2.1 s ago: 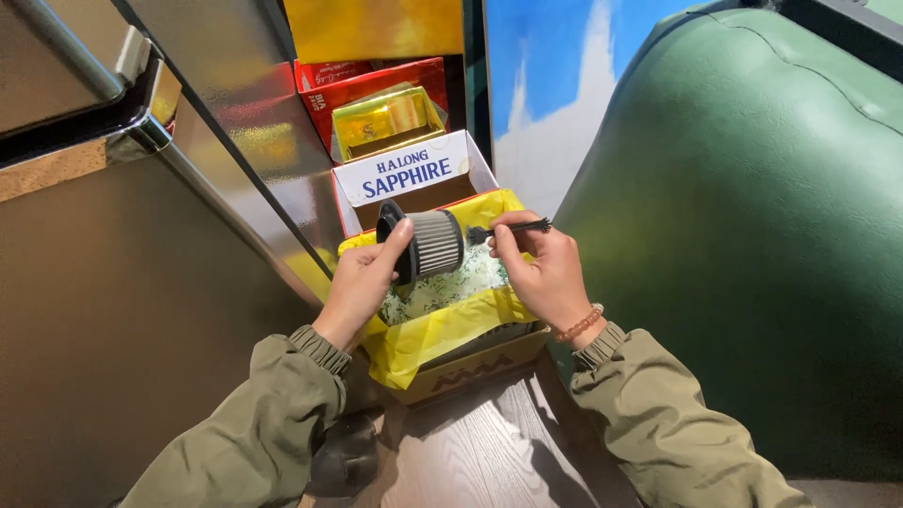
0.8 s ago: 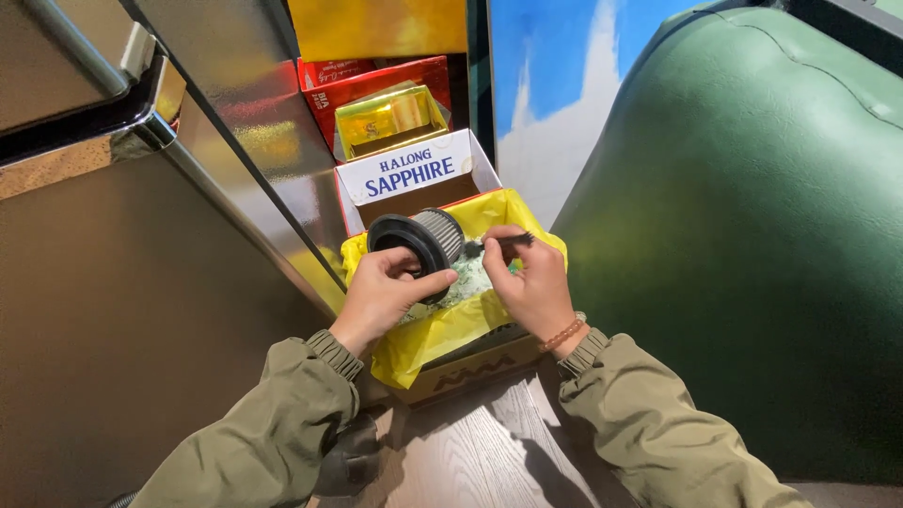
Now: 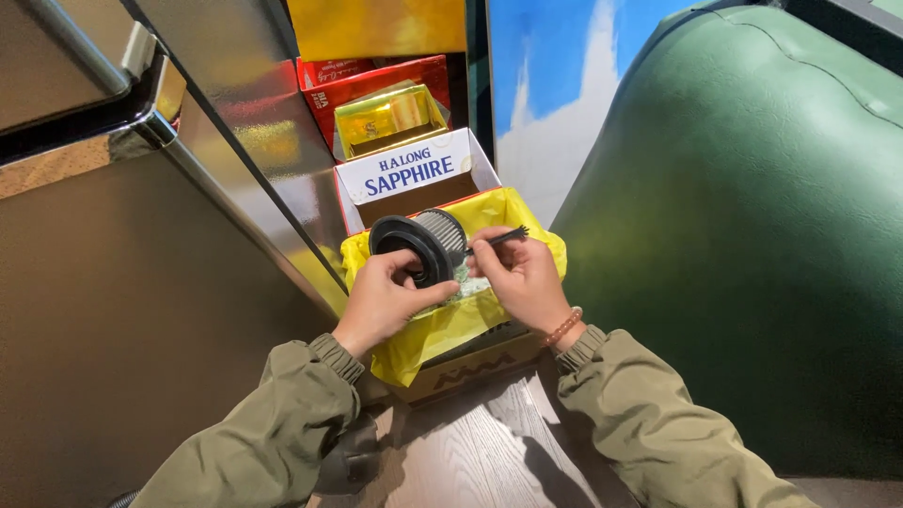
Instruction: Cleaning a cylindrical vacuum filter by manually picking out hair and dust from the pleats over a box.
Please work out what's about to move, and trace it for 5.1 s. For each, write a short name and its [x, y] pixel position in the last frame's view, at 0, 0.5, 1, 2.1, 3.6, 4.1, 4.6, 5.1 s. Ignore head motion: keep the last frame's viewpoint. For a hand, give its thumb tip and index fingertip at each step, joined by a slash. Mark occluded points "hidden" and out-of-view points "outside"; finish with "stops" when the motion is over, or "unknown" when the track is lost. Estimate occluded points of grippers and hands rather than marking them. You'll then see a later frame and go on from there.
right hand: [477, 246]/[467, 245] [488, 243]/[482, 238] [473, 252]/[461, 250] [496, 238]/[488, 237] [493, 237]/[484, 235] [471, 250]/[459, 250] [487, 242]/[478, 239] [478, 247]/[464, 247]

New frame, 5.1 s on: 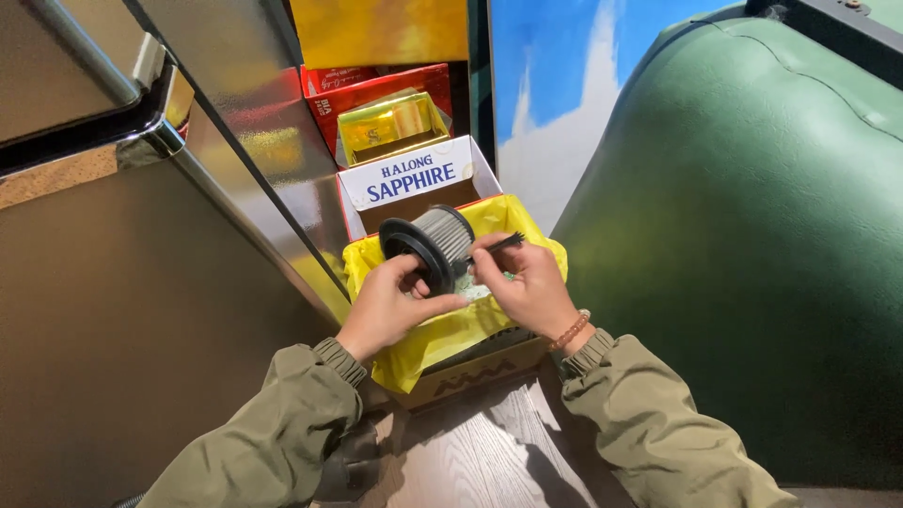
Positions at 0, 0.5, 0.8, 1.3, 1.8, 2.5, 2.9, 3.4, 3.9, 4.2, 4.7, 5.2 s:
black and gray pleated vacuum filter: [429, 246] [423, 244] [421, 246] [427, 244] [417, 231] [416, 253] [419, 239] [396, 229] [392, 230] [388, 230] [393, 239] [398, 240]
small black cleaning brush: [492, 248] [499, 247] [498, 249] [492, 247] [527, 229] [508, 240] [485, 249] [443, 268] [444, 249] [446, 253] [448, 262] [456, 270]
left hand: [462, 307]/[437, 285] [452, 276]/[438, 268] [460, 288]/[439, 269] [454, 308]/[436, 281] [427, 286]/[416, 271] [400, 243]/[413, 213] [423, 256]/[453, 250] [453, 261]/[451, 256] [447, 262]/[454, 263] [447, 265]/[449, 270] [454, 271]/[453, 284] [460, 281]/[453, 295]
right hand: [479, 254]/[465, 254] [490, 247]/[480, 247] [488, 248]/[478, 246] [479, 250]/[466, 249] [519, 231]/[509, 226] [513, 245]/[509, 228] [489, 262]/[497, 252] [530, 228]/[519, 234] [544, 286]/[541, 271] [541, 280]/[540, 273] [469, 256]/[465, 245] [510, 225]/[509, 219]

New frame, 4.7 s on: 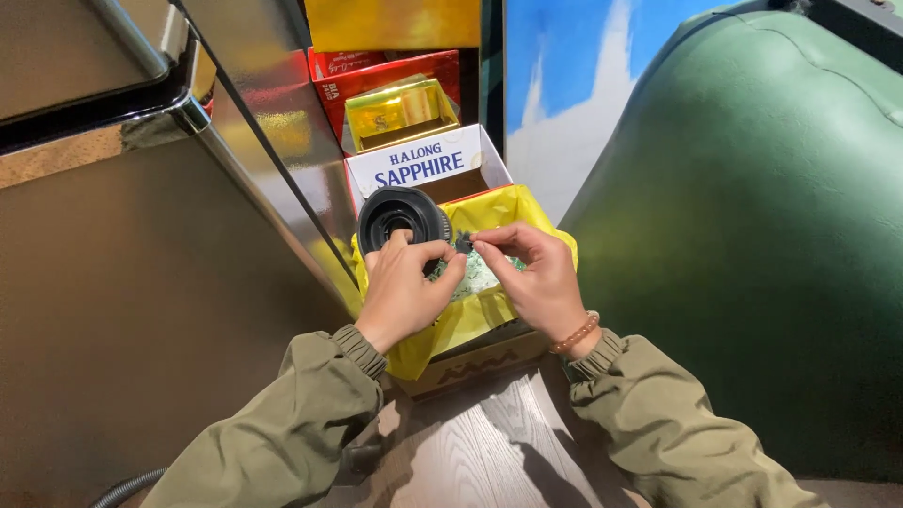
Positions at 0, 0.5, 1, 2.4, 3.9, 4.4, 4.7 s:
black and gray pleated vacuum filter: [402, 226] [406, 226] [404, 225] [399, 215] [402, 202] [395, 198] [386, 193]
left hand: [463, 259]/[461, 272] [468, 269]/[460, 283] [464, 265]/[458, 278] [462, 265]/[451, 280] [453, 269]/[442, 268] [446, 263]/[438, 261] [442, 258]/[434, 253]
right hand: [479, 245]/[476, 233] [520, 214]/[519, 209] [485, 242]/[484, 238] [480, 246]/[478, 241] [483, 250]/[481, 245] [505, 232]/[498, 220] [508, 234]/[486, 229]

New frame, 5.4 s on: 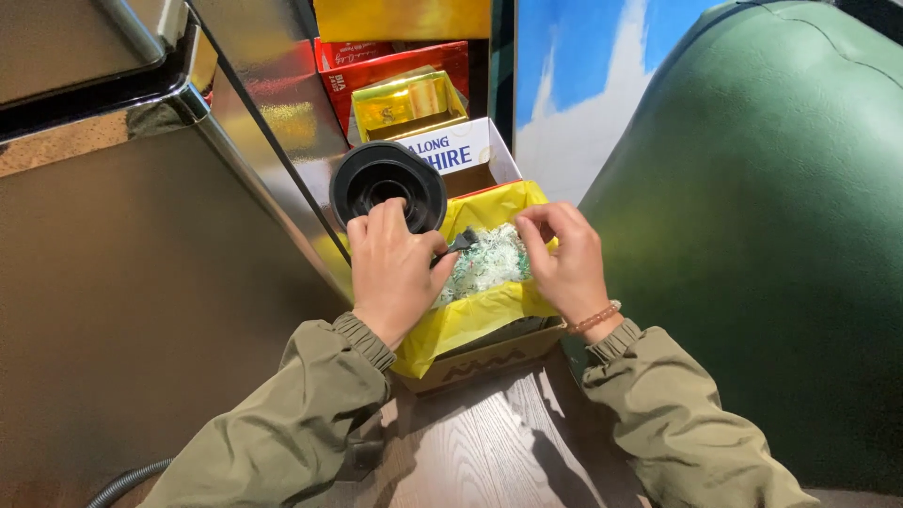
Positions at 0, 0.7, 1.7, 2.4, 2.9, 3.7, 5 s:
black and gray pleated vacuum filter: [388, 189] [387, 190] [393, 187] [407, 188] [406, 189] [401, 186] [425, 213]
small black cleaning brush: [450, 248] [447, 251] [460, 241] [470, 244] [468, 245] [464, 236] [480, 249]
left hand: [450, 256]/[439, 255] [450, 256]/[437, 257] [454, 250]/[449, 246] [463, 250]/[462, 246] [464, 251]/[461, 246] [459, 242]/[455, 237] [475, 261]/[471, 276]
right hand: [520, 220]/[519, 218] [485, 245]/[486, 235] [501, 235]/[500, 232] [498, 235]/[491, 234] [494, 234]/[490, 232] [514, 236]/[509, 229] [511, 227]/[512, 221]

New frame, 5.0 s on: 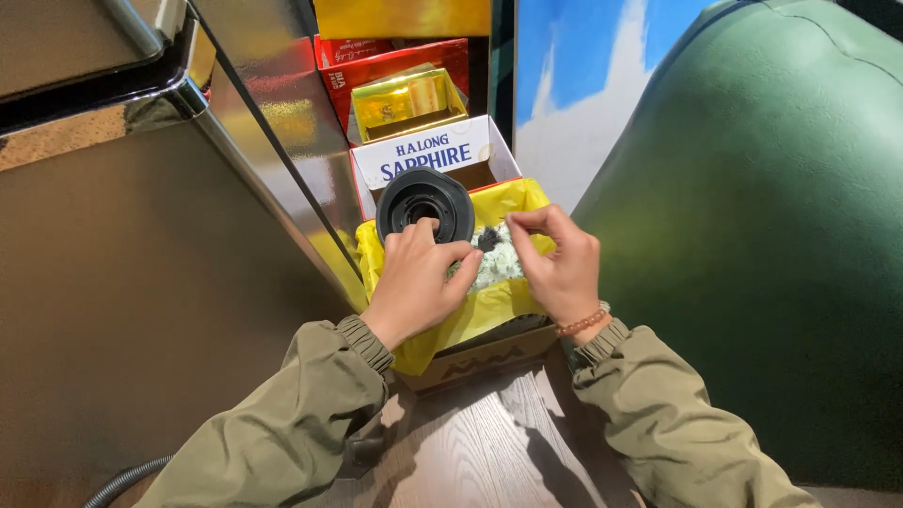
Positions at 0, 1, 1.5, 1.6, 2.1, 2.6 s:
black and gray pleated vacuum filter: [425, 210] [420, 192] [416, 195] [419, 193] [404, 189] [402, 195]
left hand: [475, 258]/[471, 273] [471, 253]/[454, 255] [469, 254]/[455, 254] [472, 253]/[459, 254] [464, 247]/[455, 244] [460, 249]/[457, 245]
right hand: [511, 224]/[512, 218] [504, 233]/[506, 225] [513, 223]/[517, 213] [501, 230]/[505, 222] [527, 228]/[502, 213] [496, 235]/[488, 218]

